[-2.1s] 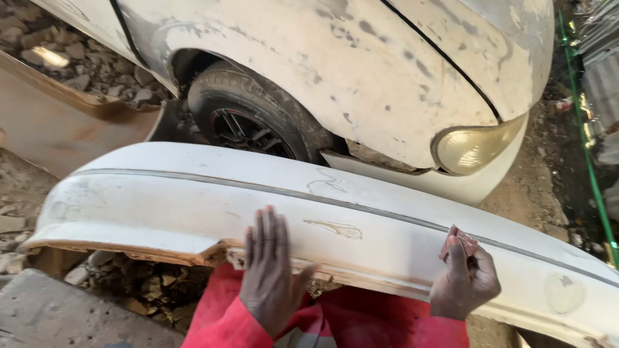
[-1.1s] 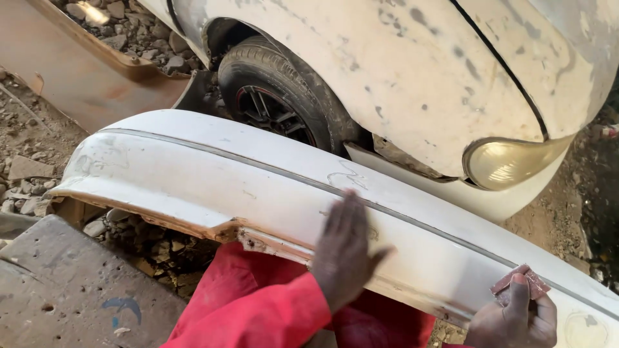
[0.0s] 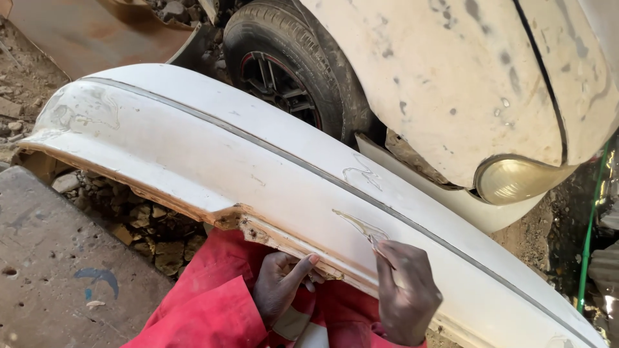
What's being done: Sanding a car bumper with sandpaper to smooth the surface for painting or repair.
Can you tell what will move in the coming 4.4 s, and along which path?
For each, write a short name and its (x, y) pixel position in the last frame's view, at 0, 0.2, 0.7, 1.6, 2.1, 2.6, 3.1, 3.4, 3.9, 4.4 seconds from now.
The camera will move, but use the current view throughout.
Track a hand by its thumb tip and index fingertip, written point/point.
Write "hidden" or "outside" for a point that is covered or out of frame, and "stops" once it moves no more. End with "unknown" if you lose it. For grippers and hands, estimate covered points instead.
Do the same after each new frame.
small folded reddish sandpaper: (375, 246) (367, 242) (343, 221) (333, 218) (331, 217) (336, 221) (342, 225) (353, 237) (350, 233) (342, 230)
left hand: (317, 255)/(322, 274) (317, 256)/(320, 280) (310, 254)/(316, 278) stops
right hand: (376, 249)/(380, 245) (368, 246)/(372, 241) (351, 220)/(345, 219) (338, 218)/(331, 216) (334, 215)/(331, 215) (345, 218)/(336, 216) (346, 226)/(344, 222) (360, 237)/(353, 234) (358, 234)/(349, 230) (349, 231)/(341, 228)

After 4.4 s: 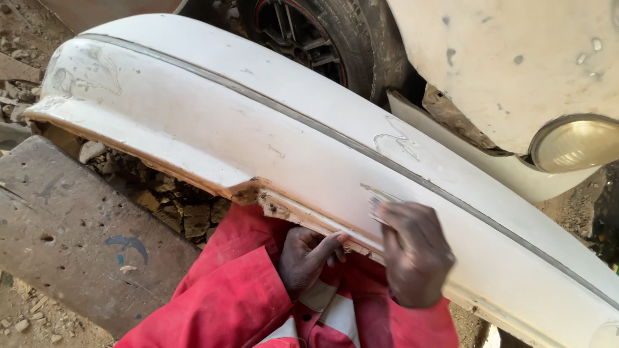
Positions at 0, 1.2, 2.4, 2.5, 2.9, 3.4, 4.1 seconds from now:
small folded reddish sandpaper: (378, 211) (402, 222) (369, 199) (374, 191) (387, 201) stops
white car bumper with grey strip: (368, 170) (369, 170) (368, 175) (352, 164) stops
left hand: (347, 233)/(343, 260) (348, 232)/(344, 261) (338, 236)/(336, 245) (329, 231)/(327, 246) (343, 230)/(343, 256) (340, 231)/(342, 254) (343, 232)/(344, 260)
right hand: (387, 212)/(378, 209) (404, 220)/(403, 220) (373, 202)/(370, 196) (379, 202)/(365, 193) (387, 210)/(393, 204) (389, 209)/(395, 208) (390, 207)/(396, 204)

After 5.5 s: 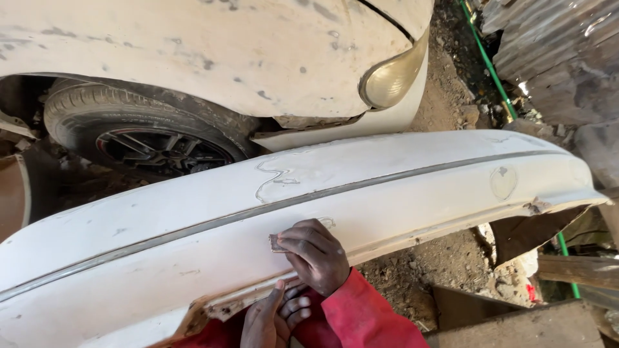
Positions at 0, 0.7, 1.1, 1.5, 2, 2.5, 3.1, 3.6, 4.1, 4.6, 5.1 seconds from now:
small folded reddish sandpaper: (278, 243) (284, 242) (291, 237) (325, 230) (311, 236) (306, 233) (285, 240) (295, 234) (311, 228) (328, 228) (329, 233)
white car bumper with grey strip: (261, 221) (269, 223) (269, 219) (271, 219) stops
left hand: (280, 280)/(300, 279) (232, 312)/(246, 303) (243, 305)/(254, 301) (253, 287)/(287, 309) (266, 281)/(290, 299) stops
right hand: (284, 242)/(281, 242) (286, 243)/(285, 244) (293, 241)/(294, 238) (326, 233)/(324, 227) (309, 235)/(307, 234) (307, 227)/(299, 232) (288, 234)/(280, 239) (293, 231)/(288, 232) (305, 226)/(306, 225) (326, 225)/(325, 224) (325, 231)/(324, 231)

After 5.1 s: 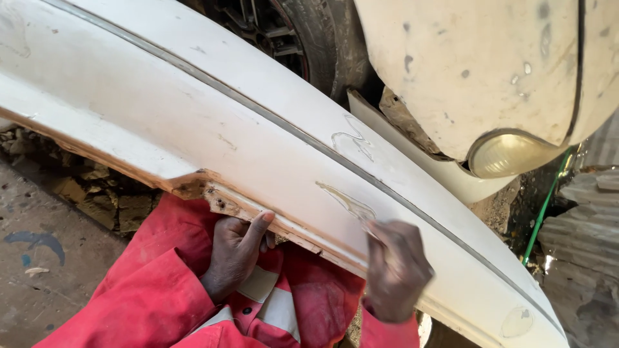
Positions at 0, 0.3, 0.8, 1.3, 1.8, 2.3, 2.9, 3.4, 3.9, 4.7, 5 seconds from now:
small folded reddish sandpaper: (370, 229) (384, 242) (379, 240) (362, 232) (354, 224) (344, 211) (344, 213) (327, 200) (314, 190) (338, 209) (309, 176)
right hand: (366, 224)/(370, 223) (380, 240)/(384, 236) (379, 238)/(378, 235) (364, 233)/(362, 227) (355, 222)/(354, 220) (346, 207)/(342, 205) (348, 212)/(344, 209) (332, 198)/(324, 193) (314, 186)/(314, 185) (338, 205)/(340, 205) (309, 176)/(309, 172)

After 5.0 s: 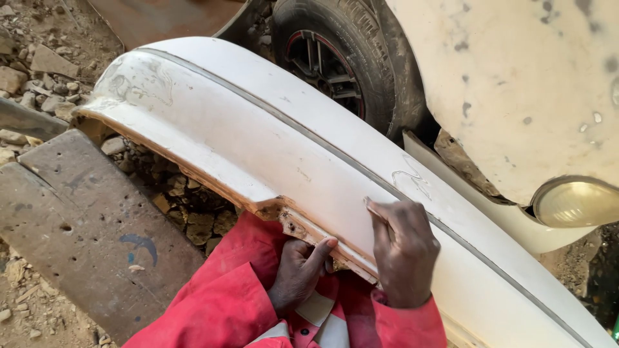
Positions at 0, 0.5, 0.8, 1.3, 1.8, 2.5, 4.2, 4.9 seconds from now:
small folded reddish sandpaper: (371, 207) (376, 210) (396, 239) (400, 245) (402, 236) (401, 230) hidden (541, 309)
white car bumper with grey strip: (384, 203) (384, 201) (386, 202) (384, 204) (384, 203) (388, 203) hidden (401, 208)
right hand: (371, 207)/(372, 203) (380, 208)/(374, 205) (393, 237)/(397, 235) (397, 243)/(399, 239) (396, 232)/(397, 225) (392, 227)/(399, 224) unknown

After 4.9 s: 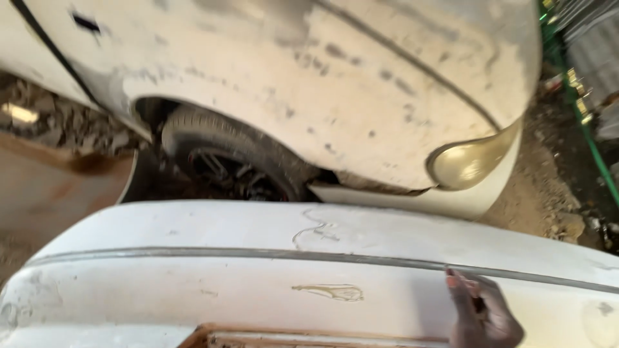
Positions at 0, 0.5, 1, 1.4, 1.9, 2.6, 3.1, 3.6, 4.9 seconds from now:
right hand: (453, 276)/(456, 281) (450, 283)/(453, 277) (453, 281)/(457, 286) (453, 283)/(456, 288) (456, 285)/(460, 295) (455, 284)/(461, 293) (452, 282)/(459, 294) (457, 281)/(458, 289) (454, 283)/(456, 289)

